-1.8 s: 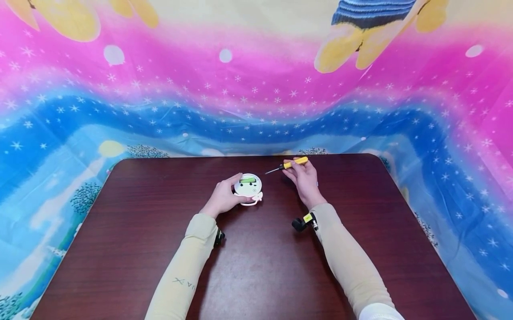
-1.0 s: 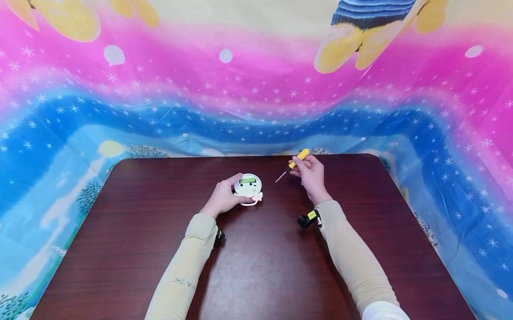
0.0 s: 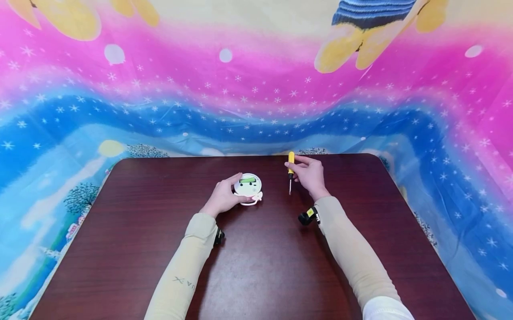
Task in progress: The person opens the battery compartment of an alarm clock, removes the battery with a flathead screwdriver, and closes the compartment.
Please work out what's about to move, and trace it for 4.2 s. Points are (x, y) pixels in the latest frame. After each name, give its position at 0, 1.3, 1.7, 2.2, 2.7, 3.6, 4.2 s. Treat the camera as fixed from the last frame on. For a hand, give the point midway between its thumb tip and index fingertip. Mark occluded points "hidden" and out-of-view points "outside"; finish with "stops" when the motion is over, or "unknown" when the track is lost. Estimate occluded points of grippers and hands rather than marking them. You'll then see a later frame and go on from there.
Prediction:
yellow-handled screwdriver: (291, 169) (290, 187) stops
right hand: (291, 159) (289, 179) (289, 180) (289, 181) (288, 182) (291, 175) (289, 167)

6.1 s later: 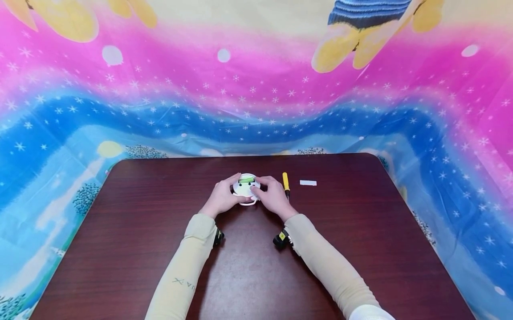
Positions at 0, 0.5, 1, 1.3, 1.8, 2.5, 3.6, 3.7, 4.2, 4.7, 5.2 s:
green battery: (247, 180) (247, 180) (246, 178) (246, 178) (245, 178) (245, 178) (257, 171) (258, 171) (265, 170) (273, 168) (280, 170)
right hand: (256, 182) (254, 183) (252, 181) (252, 180) (250, 176) (250, 175) (261, 166) (263, 166) (270, 164) (278, 162) (285, 164)

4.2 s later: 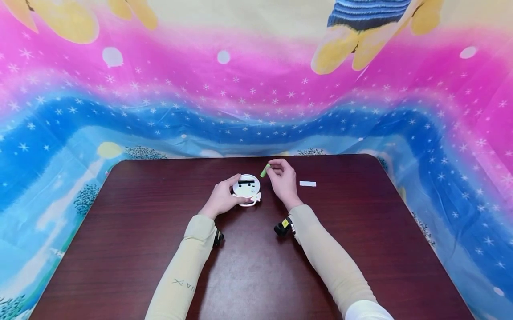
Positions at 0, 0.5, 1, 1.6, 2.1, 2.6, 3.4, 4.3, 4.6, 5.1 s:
green battery: (265, 171) (273, 168) (280, 171) (286, 173) (291, 177) (294, 180) (295, 187) stops
right hand: (270, 165) (278, 163) (284, 165) (290, 168) (294, 170) (295, 174) (295, 181) stops

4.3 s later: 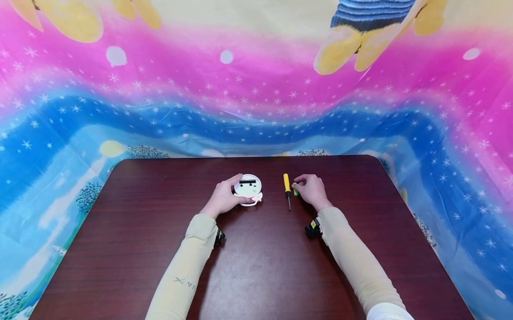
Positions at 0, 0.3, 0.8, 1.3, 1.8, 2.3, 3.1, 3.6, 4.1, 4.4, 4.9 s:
right hand: (296, 183) (297, 183) (298, 181) (307, 172) (312, 170) (313, 175) (313, 180) (313, 182) (313, 183) (313, 183) (312, 178)

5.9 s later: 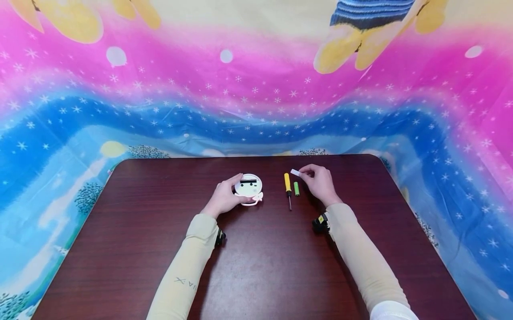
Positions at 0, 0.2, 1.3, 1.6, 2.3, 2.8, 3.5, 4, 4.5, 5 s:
white battery cover: (297, 173) (294, 171) (268, 170) (262, 171) (250, 175) (246, 178) stops
right hand: (303, 173) (300, 172) (274, 169) (268, 171) (256, 173) (252, 178) stops

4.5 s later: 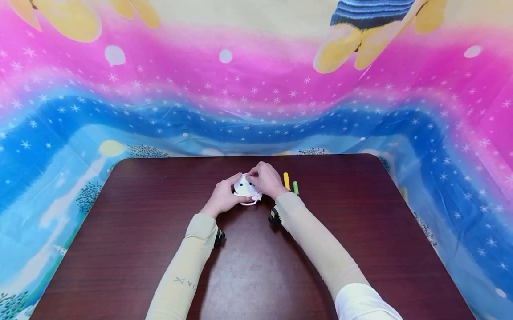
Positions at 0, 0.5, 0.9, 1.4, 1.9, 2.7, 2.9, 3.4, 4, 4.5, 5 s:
white and pink alarm clock: (248, 188) (247, 187) (247, 187) (247, 187) (247, 187) (247, 188) (248, 187) (249, 186) (247, 182) (250, 178) (252, 176)
white battery cover: (245, 178) (247, 178) (247, 179) (247, 178) (247, 179) (247, 179) (247, 179) (248, 178) (247, 173) (249, 168) (250, 167)

